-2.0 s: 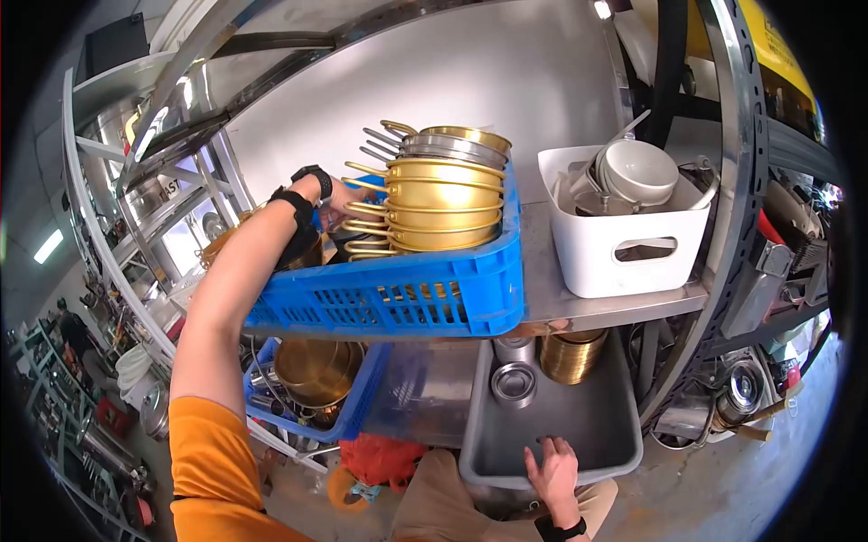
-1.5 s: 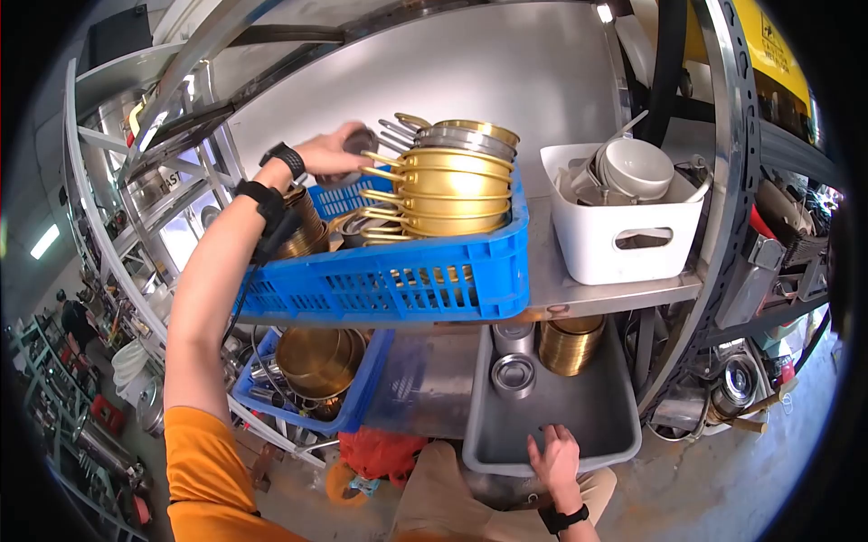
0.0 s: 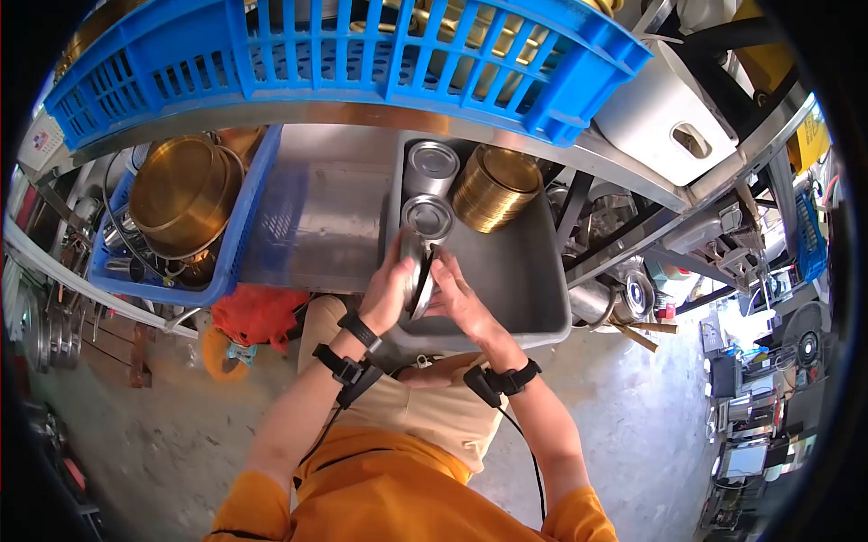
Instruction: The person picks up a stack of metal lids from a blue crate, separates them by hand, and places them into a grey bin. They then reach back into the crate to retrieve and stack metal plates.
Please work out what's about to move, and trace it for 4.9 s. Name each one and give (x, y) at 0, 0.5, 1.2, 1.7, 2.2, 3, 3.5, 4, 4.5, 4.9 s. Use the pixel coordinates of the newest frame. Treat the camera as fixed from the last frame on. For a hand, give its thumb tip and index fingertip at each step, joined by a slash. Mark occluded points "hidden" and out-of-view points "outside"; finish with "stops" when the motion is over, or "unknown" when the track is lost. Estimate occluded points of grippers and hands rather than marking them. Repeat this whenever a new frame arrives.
small steel lid: (425, 282) (460, 204) (427, 216) (426, 214) (426, 214) hidden hidden hidden hidden hidden
left hand: (406, 257)/(407, 227) (388, 258)/(400, 234) (381, 253)/(405, 248) (395, 258)/(408, 236) (407, 265)/(414, 232) (380, 253)/(408, 249) (375, 252)/(405, 251) (407, 262)/(416, 230) (403, 262)/(416, 235) (382, 240)/(420, 236)
right hand: (439, 259)/(434, 249) (467, 203)/(481, 189) (434, 243)/(448, 219) (407, 276)/(421, 234) (415, 300)/(428, 233) (438, 238)/(458, 205) (432, 242)/(446, 227) (416, 288)/(421, 230) (419, 291)/(426, 234) (420, 297)/(430, 226)

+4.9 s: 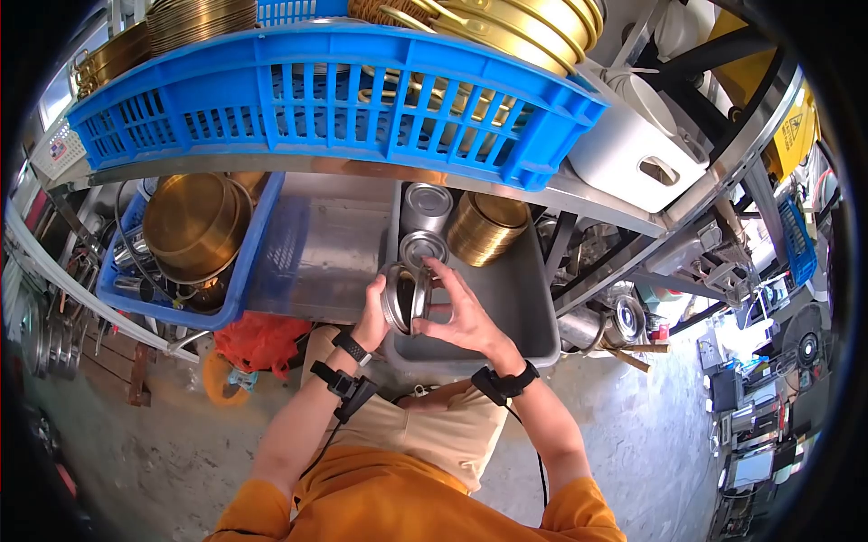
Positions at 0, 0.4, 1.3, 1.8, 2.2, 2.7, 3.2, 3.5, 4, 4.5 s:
small steel lid: (419, 297) (447, 248) (421, 250) (421, 250) (421, 250) hidden hidden hidden hidden hidden
small steel lid: hidden hidden hidden (413, 300) (439, 238) (422, 249) stops
left hand: (381, 273)/(416, 270) (364, 275)/(404, 278) (398, 291)/(408, 265) (379, 279)/(408, 271) (373, 280)/(406, 282) (386, 287)/(403, 273) (395, 290)/(408, 269) (381, 277)/(410, 266) (400, 296)/(409, 269) (402, 299)/(407, 268)
right hand: (416, 324)/(424, 261) (435, 266)/(458, 224) (406, 308)/(416, 263) (411, 325)/(419, 262) (443, 254)/(462, 225) (407, 299)/(411, 269) (403, 314)/(416, 271) (408, 327)/(417, 266) (409, 333)/(416, 269) (412, 334)/(419, 270)

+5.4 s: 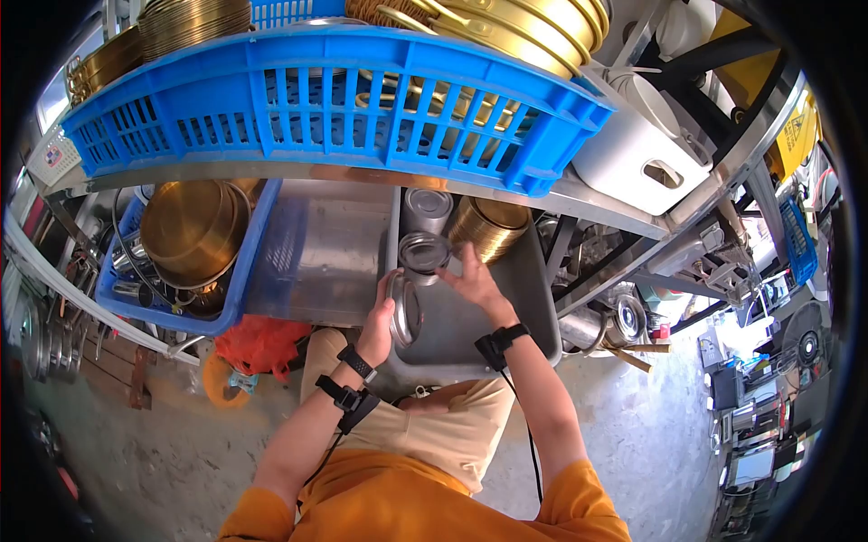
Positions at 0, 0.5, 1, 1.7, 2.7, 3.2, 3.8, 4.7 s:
small steel lid: hidden hidden hidden (414, 311) (426, 251) (426, 251) (426, 251) hidden
small steel lid: hidden hidden hidden hidden hidden hidden (426, 307) (424, 252)
left hand: (391, 298)/(401, 272) (389, 298)/(400, 273) (395, 300)/(405, 275) (382, 285)/(407, 272) (369, 281)/(402, 280) (405, 300)/(411, 275) (377, 281)/(404, 271) (383, 288)/(401, 273)
right hand: (436, 274)/(456, 245) (432, 287)/(443, 261) (408, 315)/(415, 272) (415, 336)/(416, 272) (426, 301)/(435, 270) (413, 315)/(421, 282) (426, 330)/(434, 265) (424, 274)/(439, 248)

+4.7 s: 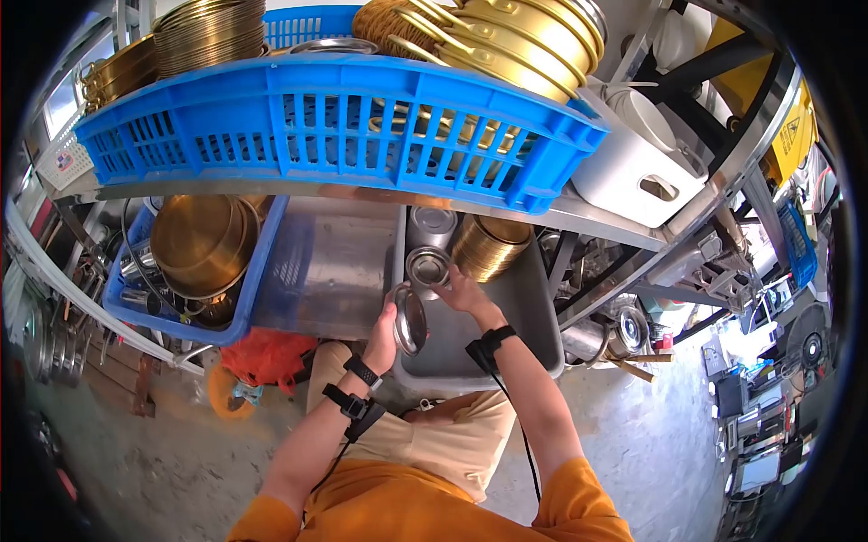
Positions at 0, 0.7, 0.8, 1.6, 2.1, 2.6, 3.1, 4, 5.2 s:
stack of small steel lids: (408, 320) (412, 322) (412, 321) (422, 320) (409, 315) (395, 320) (397, 320) (423, 308) (432, 269)
small steel lid: hidden hidden hidden hidden (456, 307) (436, 268) (431, 266) (431, 266) hidden
left hand: (390, 302)/(407, 288) (402, 309)/(417, 289) (401, 307)/(415, 287) (412, 309)/(425, 284) (395, 286)/(428, 302) (372, 292)/(411, 302) (372, 292)/(413, 307) (380, 294)/(410, 300) (386, 329)/(400, 311)
right hand: (429, 288)/(444, 263) (412, 334)/(421, 289) (412, 336)/(421, 288) (420, 342)/(434, 288) (442, 333)/(465, 272) (444, 297)/(463, 268) (429, 302)/(438, 273) (443, 311)/(452, 289) (475, 340)/(479, 325)

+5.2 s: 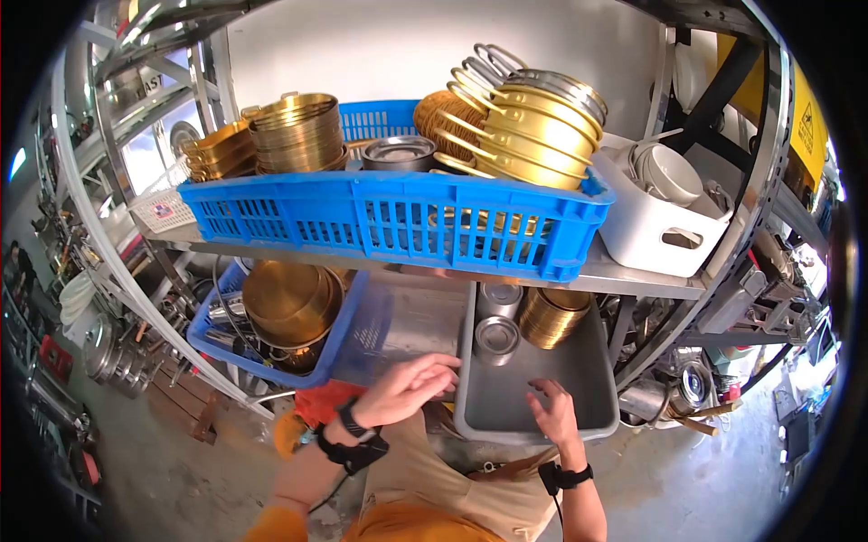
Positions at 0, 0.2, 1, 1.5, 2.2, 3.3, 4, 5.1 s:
stack of small steel plates: hidden hidden hidden (376, 146) (391, 98) (484, 369) (477, 369) (481, 376)
left hand: (445, 379)/(458, 366) (388, 329)/(397, 277) (416, 141)/(408, 118) (413, 169)/(402, 148) (420, 128)/(424, 89) (493, 396)/(481, 336) (474, 371)/(472, 347) (476, 368)/(478, 348)
right hand: (529, 397)/(534, 384) (532, 403)/(537, 392) (532, 407)/(540, 397) (531, 407)/(539, 398) (530, 407)/(540, 401) (509, 352)/(476, 371) (495, 358)/(498, 353) (485, 379)/(503, 352)

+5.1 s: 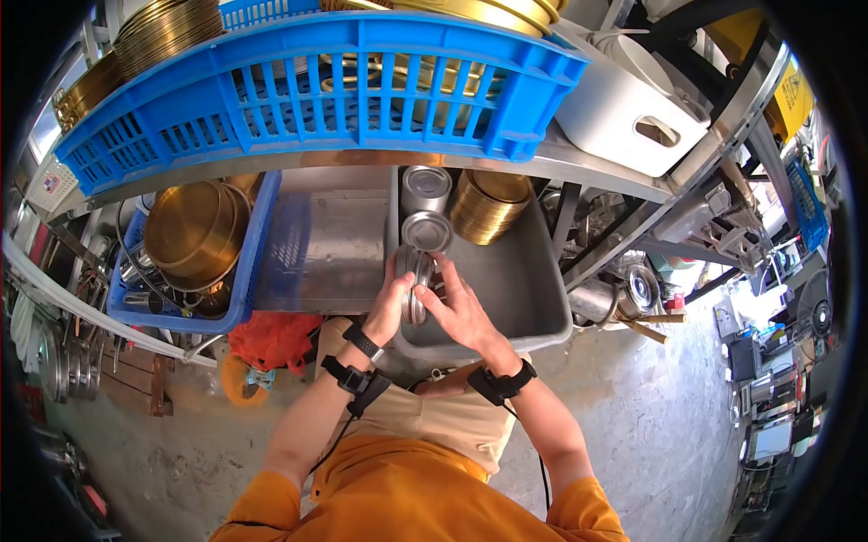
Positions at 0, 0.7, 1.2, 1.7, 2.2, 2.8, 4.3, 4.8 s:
stack of small steel plates: (415, 285) (420, 289) (421, 288) (428, 286) (435, 284) (429, 285) (430, 296) (429, 298)
left hand: (407, 276)/(408, 251) (414, 278)/(426, 259) (404, 257)/(433, 259) (422, 269)/(427, 254) (443, 297)/(424, 246) (405, 256)/(435, 257) (419, 265)/(446, 264) (417, 268)/(446, 274)
right hand: (421, 289)/(437, 254) (424, 325)/(434, 256) (439, 329)/(440, 254) (450, 281)/(451, 250) (455, 257)/(427, 267) (455, 280)/(459, 244) (432, 316)/(445, 257) (428, 317)/(444, 257)

